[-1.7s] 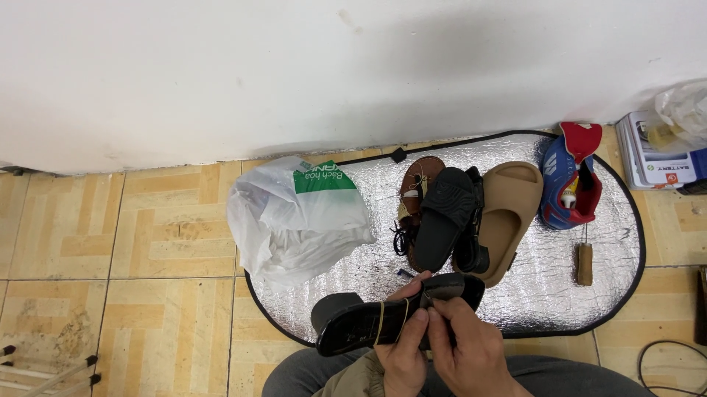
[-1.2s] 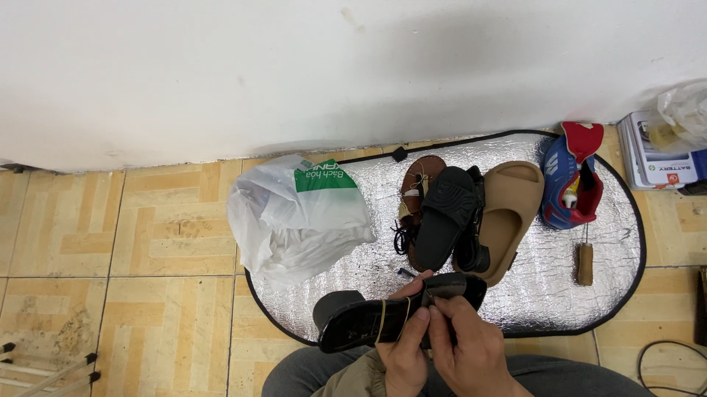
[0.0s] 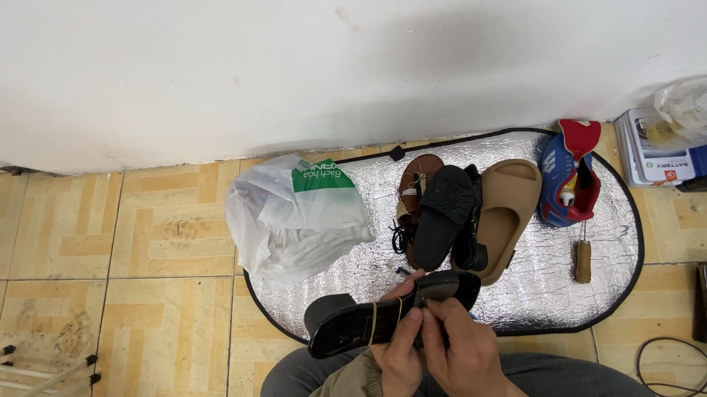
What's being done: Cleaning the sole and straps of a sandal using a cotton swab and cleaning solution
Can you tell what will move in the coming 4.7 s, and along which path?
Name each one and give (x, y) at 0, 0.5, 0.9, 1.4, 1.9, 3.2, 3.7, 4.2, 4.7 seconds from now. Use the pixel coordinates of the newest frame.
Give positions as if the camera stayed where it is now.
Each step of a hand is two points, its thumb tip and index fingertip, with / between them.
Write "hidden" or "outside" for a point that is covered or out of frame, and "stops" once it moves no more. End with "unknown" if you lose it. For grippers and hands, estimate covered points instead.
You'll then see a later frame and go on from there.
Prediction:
thin cotton swab: (424, 300) (431, 298) (445, 290) (451, 285) (448, 286) (438, 295) (425, 304) stops
right hand: (440, 311)/(443, 300) (432, 316)/(434, 305) (448, 308)/(450, 300) (453, 303)/(456, 297) (449, 305)/(452, 297) (440, 312)/(445, 303) (443, 307)/(447, 299) (434, 315)/(438, 306) (447, 310)/(448, 300)

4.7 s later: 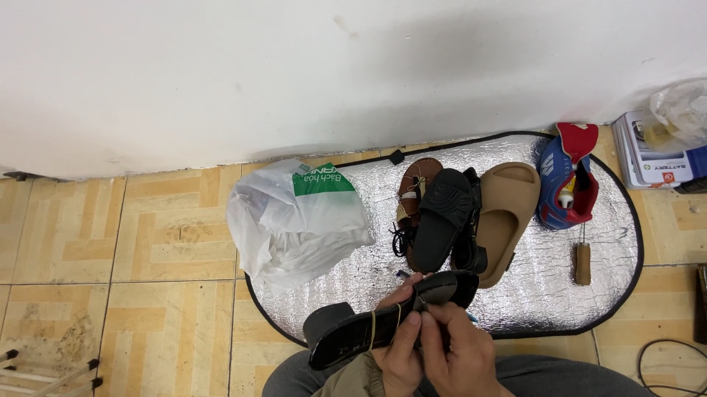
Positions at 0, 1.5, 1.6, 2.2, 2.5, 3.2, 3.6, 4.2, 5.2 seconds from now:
thin cotton swab: (424, 303) (434, 295) (426, 299) (424, 301) (428, 297) (427, 295) (447, 283) (429, 299) (431, 297)
right hand: (444, 312)/(445, 302) (435, 313)/(439, 303) (434, 317)/(437, 305) (426, 320)/(428, 310) (432, 317)/(433, 306) (429, 314)/(432, 306) (443, 306)/(446, 298) (432, 317)/(434, 305) (433, 316)/(434, 304)

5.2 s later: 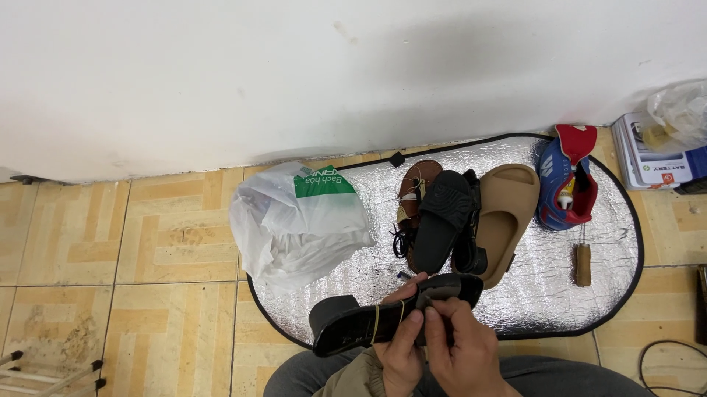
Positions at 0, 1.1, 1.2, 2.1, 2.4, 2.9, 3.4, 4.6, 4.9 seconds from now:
black heeled sandal with grey strap: (392, 315) (418, 312) (421, 314) (436, 283) (405, 266) (451, 291) (470, 300) (452, 295) (456, 291)
thin cotton swab: (430, 299) (481, 295) hidden hidden hidden hidden hidden hidden hidden
left hand: (416, 322)/(415, 291) (418, 315)/(410, 289) (419, 319)/(409, 285) (420, 315)/(417, 284) (377, 276)/(387, 270) (417, 300)/(422, 292) (447, 332)/(419, 284) (415, 316)/(417, 298) (427, 335)/(423, 289)
right hand: (432, 318)/(433, 306) (496, 296)/(482, 299) (476, 320)/(461, 311) (490, 284)/(462, 301) (455, 293)/(461, 291) (456, 325)/(451, 310) (473, 333)/(469, 330) (456, 331)/(452, 320) (462, 323)/(453, 311)

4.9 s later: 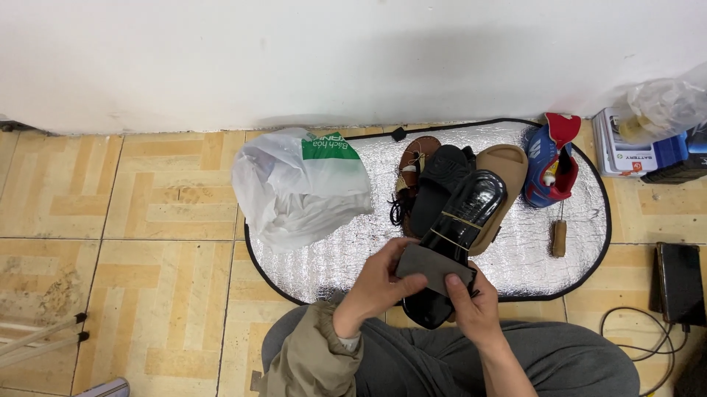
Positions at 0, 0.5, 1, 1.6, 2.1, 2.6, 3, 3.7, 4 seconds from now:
black heeled sandal with grey strap: (450, 248) (435, 238) (400, 204) (364, 201) (369, 203) (374, 202) stops
left hand: (424, 283)/(421, 245) (413, 260)/(418, 252) (394, 245)/(384, 211) (372, 232)/(372, 221) (377, 233)/(378, 219) (375, 248)/(377, 227) stops
right hand: (453, 278)/(444, 270) (445, 291)/(438, 251) (441, 296)/(440, 294) (432, 288)/(437, 288) (432, 290)/(433, 281) stops

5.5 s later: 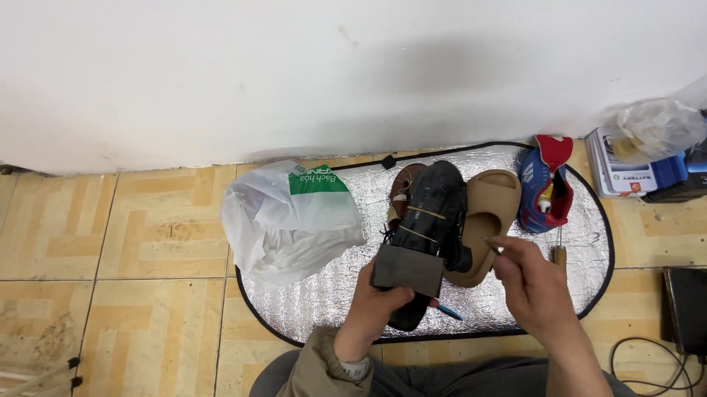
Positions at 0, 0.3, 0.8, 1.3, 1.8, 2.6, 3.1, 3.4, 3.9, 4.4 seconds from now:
black heeled sandal with grey strap: (420, 247) (450, 263) (451, 261) (447, 260) stops
thin cotton swab: (493, 248) (459, 286) (442, 275) (440, 274) (437, 272) (435, 276) (433, 276) (435, 274) (434, 276) (456, 255)
left hand: (405, 300)/(415, 264) (429, 313)/(434, 249) (432, 306)/(434, 250) (430, 304)/(430, 249) (428, 303)/(428, 249) (429, 303)/(428, 249) (427, 304)/(427, 247) (430, 304)/(429, 249) (430, 303)/(428, 249) (424, 297)/(425, 250)
right hand: (502, 262)/(494, 242) (476, 295)/(474, 285) (465, 288)/(457, 276) (461, 288)/(455, 275) (458, 283)/(454, 272) (456, 286)/(449, 276) (454, 288)/(448, 277) (456, 287)/(448, 275) (456, 287)/(449, 277) (472, 268)/(471, 260)

